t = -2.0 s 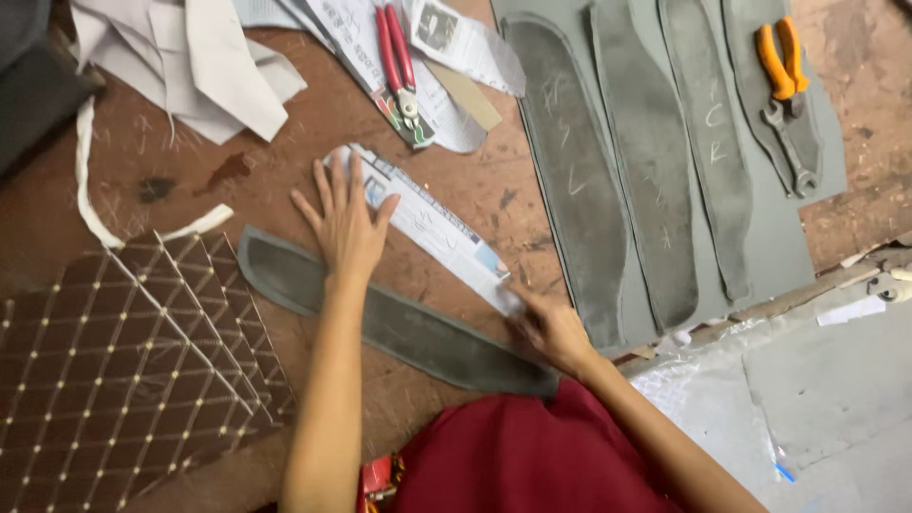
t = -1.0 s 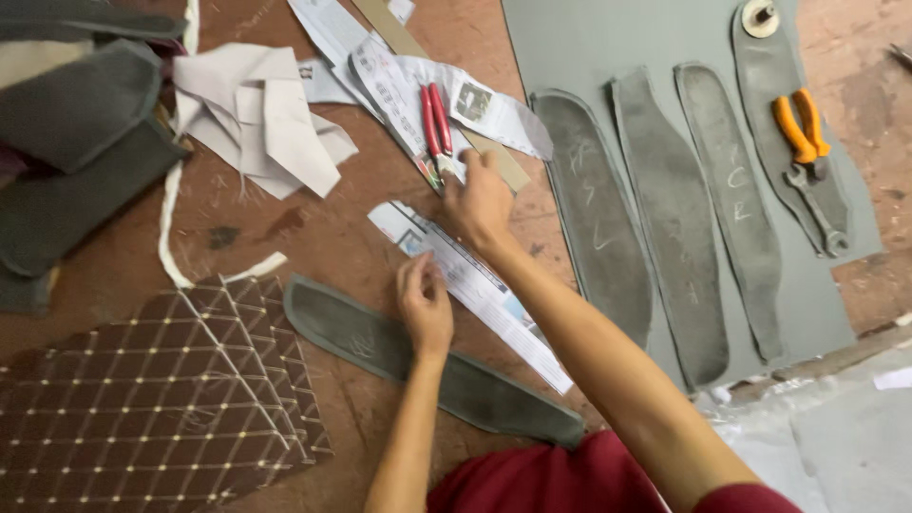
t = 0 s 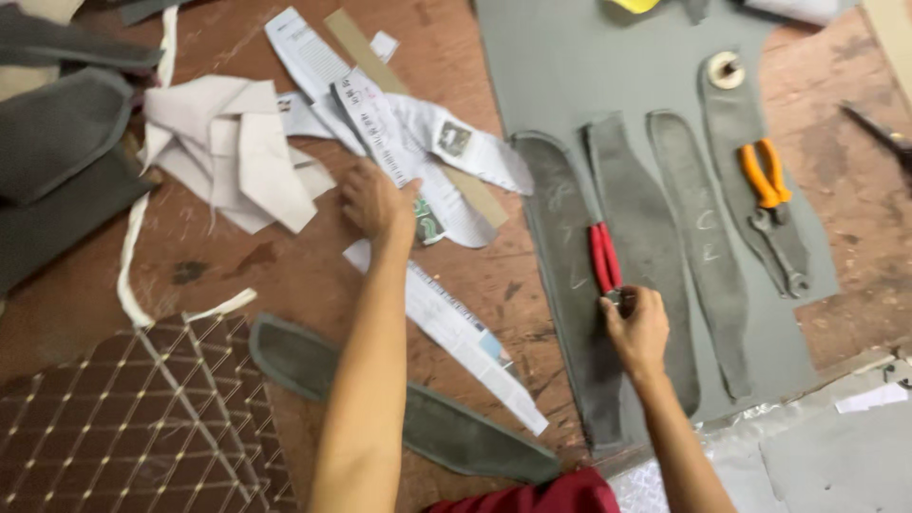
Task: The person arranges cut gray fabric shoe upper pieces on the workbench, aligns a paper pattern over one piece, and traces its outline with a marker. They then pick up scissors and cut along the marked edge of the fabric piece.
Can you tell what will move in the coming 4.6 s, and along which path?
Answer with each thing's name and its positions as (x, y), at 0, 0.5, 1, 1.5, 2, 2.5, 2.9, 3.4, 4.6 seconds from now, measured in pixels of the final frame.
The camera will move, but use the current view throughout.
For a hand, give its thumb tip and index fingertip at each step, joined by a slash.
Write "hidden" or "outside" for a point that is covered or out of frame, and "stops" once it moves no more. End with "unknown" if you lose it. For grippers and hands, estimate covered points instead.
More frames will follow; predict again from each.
newspaper pattern with green print: (385, 150) (453, 273) (472, 390) (430, 349) (414, 322) (438, 339) (436, 328) stops
stack of brown quilted panels: (135, 427) (135, 427) (135, 427) (135, 427) (135, 427) (135, 427) (135, 427) (95, 437) outside
left hand: (415, 184)/(361, 166) (456, 298)/(438, 278) (423, 321)/(408, 287) (345, 264)/(324, 238) (476, 382)/(451, 340) (429, 305)/(397, 262) (257, 476)/(196, 492) outside outside
right hand: (607, 298)/(627, 288) (528, 343)/(528, 303) (534, 470)/(529, 452) (535, 437)/(540, 431) (503, 436)/(497, 399) (525, 452)/(522, 416) (545, 411)/(544, 390) (498, 404)/(492, 385) (477, 399)/(474, 384)

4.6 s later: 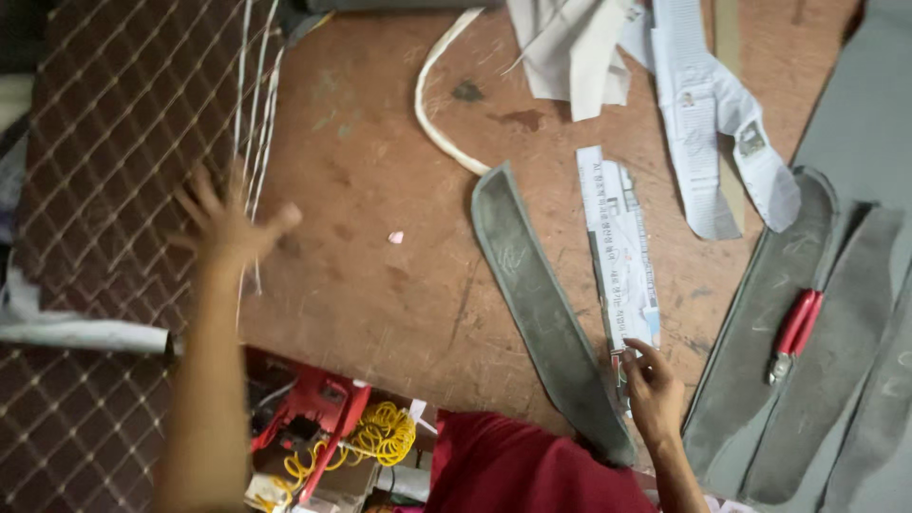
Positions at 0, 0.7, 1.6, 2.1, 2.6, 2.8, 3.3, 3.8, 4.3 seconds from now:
newspaper pattern with green print: (613, 271) (613, 271) (613, 271) (616, 288) (628, 275) (635, 274) (648, 279) (670, 272) (708, 308)
long gray fabric piece: (542, 316) (530, 299) (557, 289) (567, 272) stops
stack of brown quilted panels: (142, 164) (236, 262) stops
left hand: (277, 209)/(209, 150) (481, 270)/(461, 228) (572, 307)/(577, 265) (620, 330)/(627, 279) (631, 353)/(644, 327) (634, 360)/(654, 331) (645, 366)/(660, 319) (669, 331)/(673, 287) (660, 309)/(676, 280)
right hand: (626, 357)/(625, 344) (570, 390)/(599, 353) (590, 447)/(589, 436) (635, 411)/(667, 383) (634, 411)/(654, 376) (635, 410)/(652, 377) (637, 420)/(651, 389) (666, 388)/(690, 366) (741, 244)/(736, 250)

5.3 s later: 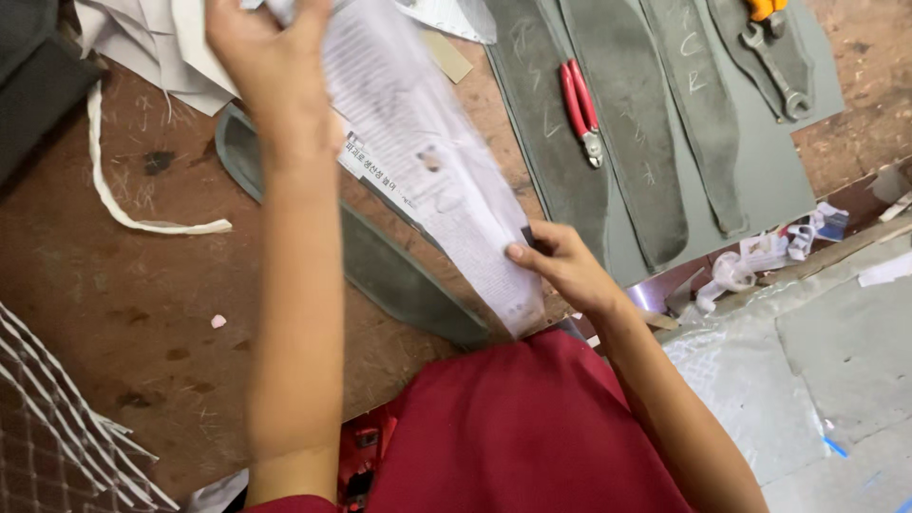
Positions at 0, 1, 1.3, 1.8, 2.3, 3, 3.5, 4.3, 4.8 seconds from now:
wide newspaper pattern: (428, 164) (403, 181) (396, 175) (390, 163) (390, 163) (390, 163) (390, 163) (390, 163) (436, 182)
newspaper pattern with dark photo: (453, 17) (453, 17) (453, 17) (453, 17) (347, 12) (398, 185) (401, 182) (413, 191) (425, 204)
left hand: outside (415, 175)/(387, 131) (364, 122)/(329, 79) (373, 183)/(352, 153) (438, 155)/(439, 151) (311, 91)/(307, 75) (368, 165)/(326, 127) (393, 131)/(381, 91) (401, 210)/(415, 164)
right hand: (506, 249)/(502, 247) (482, 275)/(483, 209) (493, 293)/(499, 222) (483, 74)/(506, 39) (473, 111)/(478, 117) (529, 288)/(533, 297) (501, 289)/(500, 255) (512, 313)/(510, 269) (537, 303)/(541, 269)

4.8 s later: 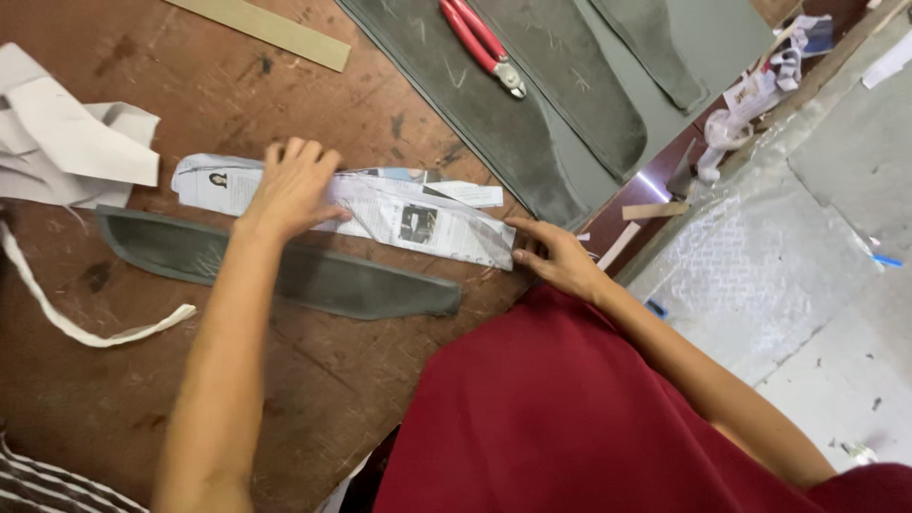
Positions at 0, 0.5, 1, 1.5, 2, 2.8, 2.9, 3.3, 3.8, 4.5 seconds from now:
newspaper pattern with green print: (467, 194) (250, 96) (236, 35) (174, 39) (122, 43) (122, 43) (122, 43) (122, 43) hidden hidden
wide newspaper pattern: (363, 178) (356, 206) (373, 265) (303, 217) (238, 182) (238, 182) (238, 182) hidden hidden hidden
newspaper pattern with dark photo: (359, 207) (347, 159) (371, 225) (299, 176) (242, 135) stops
long gray fabric piece: (292, 271) (292, 271) (292, 271) (292, 271) (292, 271) (265, 266) (262, 271) (175, 178) (201, 146) (254, 160)
left hand: (344, 219)/(337, 168) (273, 148)/(256, 106) (332, 214)/(330, 194) (179, 117)/(126, 87) (109, 115)/(30, 112) (175, 246)/(133, 251) (159, 243)/(133, 240) (27, 135)/outside (310, 144)/(268, 112) (404, 149)/(370, 112)
right hand: (516, 257)/(507, 220) (495, 262)/(492, 221) (401, 262)/(400, 227) (418, 265)/(417, 248) (391, 224)/(393, 213) (414, 307)/(391, 267) (409, 302)/(392, 271) (396, 254)/(389, 230) (412, 248)/(399, 224) (538, 172)/(543, 132)

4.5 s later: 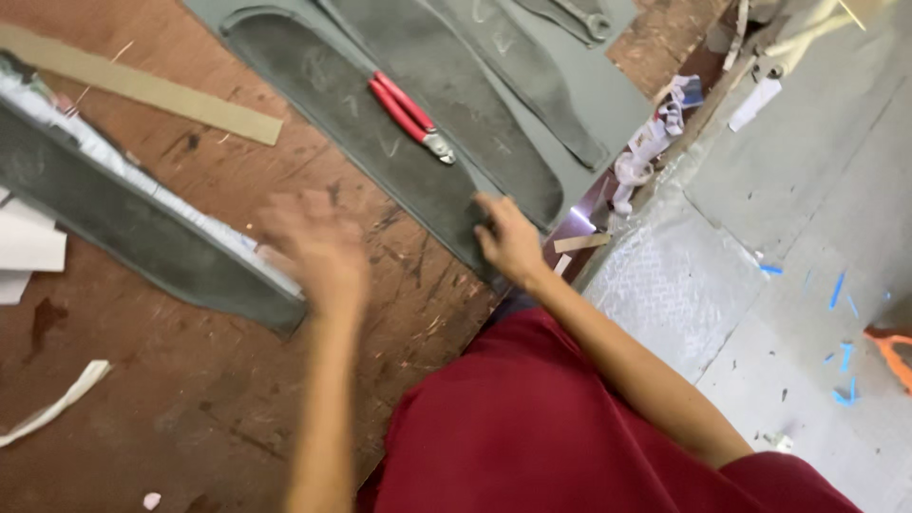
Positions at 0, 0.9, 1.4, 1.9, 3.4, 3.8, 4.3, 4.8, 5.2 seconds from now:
left hand: (348, 220)/(312, 187) (781, 210)/(749, 202) (876, 157)/(818, 156) (836, 176)/(811, 182) (481, 262)/(441, 212) (484, 265)/(441, 213) (384, 167)/(346, 129) (395, 163)/(346, 125) (397, 164)/(344, 121)
right hand: (477, 231)/(477, 197) (592, 70)/(588, 48) (589, 50)/(584, 32) (587, 55)/(583, 44) (494, 242)/(487, 190) (498, 233)/(490, 197) (482, 251)/(472, 211) (488, 258)/(481, 215) (503, 264)/(497, 221)

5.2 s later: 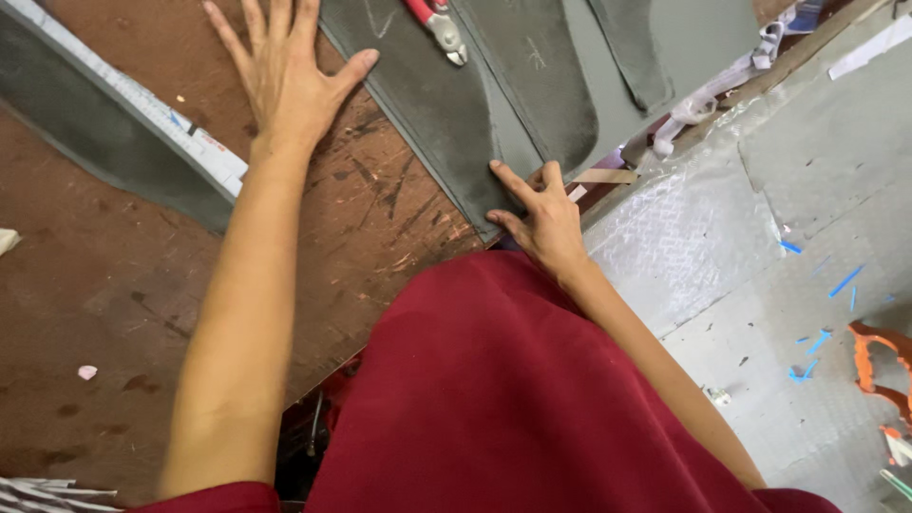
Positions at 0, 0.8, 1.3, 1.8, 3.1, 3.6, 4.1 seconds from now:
left hand: (379, 58)/outside (480, 225)/(453, 139) (432, 134)/(386, 65) outside outside outside outside
right hand: (492, 218)/(497, 165) (506, 218)/(510, 179) (484, 227)/(485, 154) (478, 225)/(479, 138) (487, 206)/(479, 136) unknown

